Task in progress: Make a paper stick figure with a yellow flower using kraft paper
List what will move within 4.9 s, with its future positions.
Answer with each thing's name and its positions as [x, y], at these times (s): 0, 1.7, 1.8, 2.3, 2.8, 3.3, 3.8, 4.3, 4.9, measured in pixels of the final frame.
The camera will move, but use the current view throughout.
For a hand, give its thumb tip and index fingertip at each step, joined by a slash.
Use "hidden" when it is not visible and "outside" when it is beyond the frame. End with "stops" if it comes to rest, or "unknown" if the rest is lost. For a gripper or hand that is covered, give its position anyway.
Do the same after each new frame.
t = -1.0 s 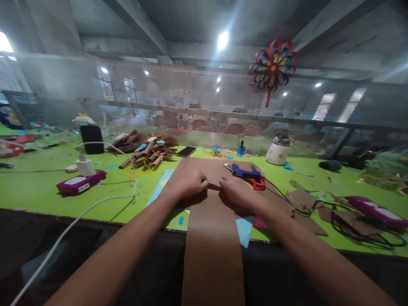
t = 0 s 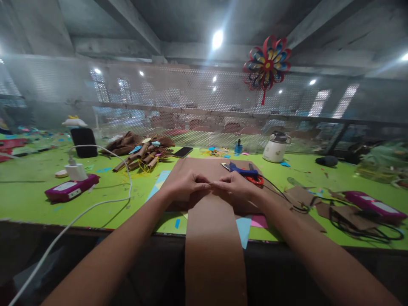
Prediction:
long brown kraft paper strip: [214, 240] [215, 231] [216, 232] [225, 233] [228, 233] [232, 226] [224, 225] [204, 229] [211, 238]
left hand: [211, 187]/[213, 190] [207, 185]/[204, 191] [207, 184]/[203, 191] [209, 183]/[202, 192] [205, 180]/[198, 189] [204, 175]/[194, 184] [219, 193]/[222, 196] [210, 181]/[206, 187] [208, 184]/[206, 188]

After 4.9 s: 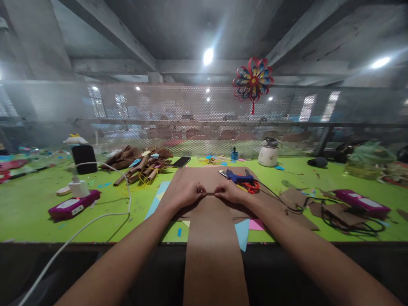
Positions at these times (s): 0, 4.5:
long brown kraft paper strip: [214, 247] [235, 245]
right hand: [217, 195]/[214, 196] [220, 191]/[223, 195]

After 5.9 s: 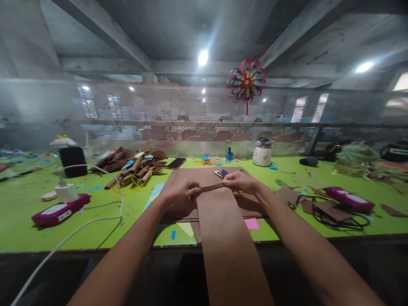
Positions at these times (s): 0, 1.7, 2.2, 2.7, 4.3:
long brown kraft paper strip: [227, 241] [206, 254] [208, 256] [206, 259] [215, 246]
left hand: [205, 192]/[201, 199] [202, 197]/[199, 201] [200, 198]/[197, 200] [191, 200]/[192, 202] [205, 192]/[204, 198]
right hand: [223, 184]/[227, 188] [209, 197]/[208, 198] [210, 197]/[211, 200] [217, 198]/[216, 200] [211, 189]/[206, 187]

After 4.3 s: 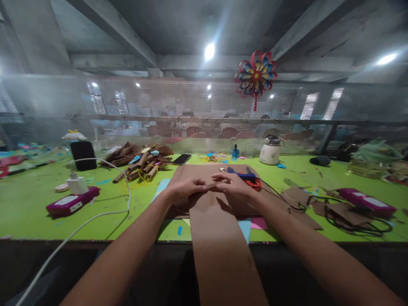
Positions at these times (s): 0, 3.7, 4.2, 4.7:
long brown kraft paper strip: [221, 243] [197, 233] [211, 228] [214, 233]
left hand: [211, 189]/[210, 195] [208, 177]/[208, 184] [209, 186]/[208, 188] [210, 191]/[212, 194]
right hand: [217, 186]/[212, 184] [211, 187]/[213, 191] [214, 184]/[217, 187] [216, 192]/[219, 196]

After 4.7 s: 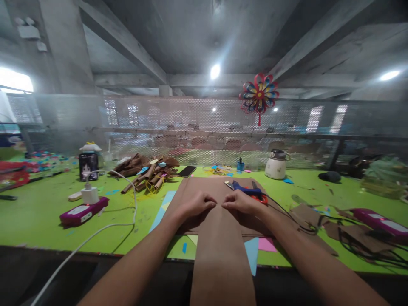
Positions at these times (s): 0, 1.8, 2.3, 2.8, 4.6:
long brown kraft paper strip: [221, 252] [222, 272] [235, 267] [254, 259] [245, 263]
left hand: [217, 205]/[218, 209] [205, 211]/[210, 212] [212, 201]/[209, 209] [219, 202]/[219, 209] unknown
right hand: [222, 207]/[225, 211] [234, 213]/[234, 214] [231, 208]/[231, 211] [229, 196]/[228, 202] [226, 201]/[233, 205]

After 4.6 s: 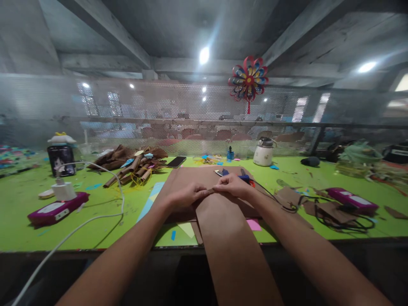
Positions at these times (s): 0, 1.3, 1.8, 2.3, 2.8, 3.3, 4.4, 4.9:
long brown kraft paper strip: [232, 245] [226, 233] [201, 255] [208, 257] [209, 262] [209, 263] [209, 246] [214, 248]
right hand: [214, 189]/[221, 193] [218, 180]/[215, 184] [209, 197]/[210, 201] [209, 200]/[209, 200] [214, 200]/[215, 201] [217, 203]/[218, 203] [213, 189]/[209, 190] [209, 189]/[218, 194]

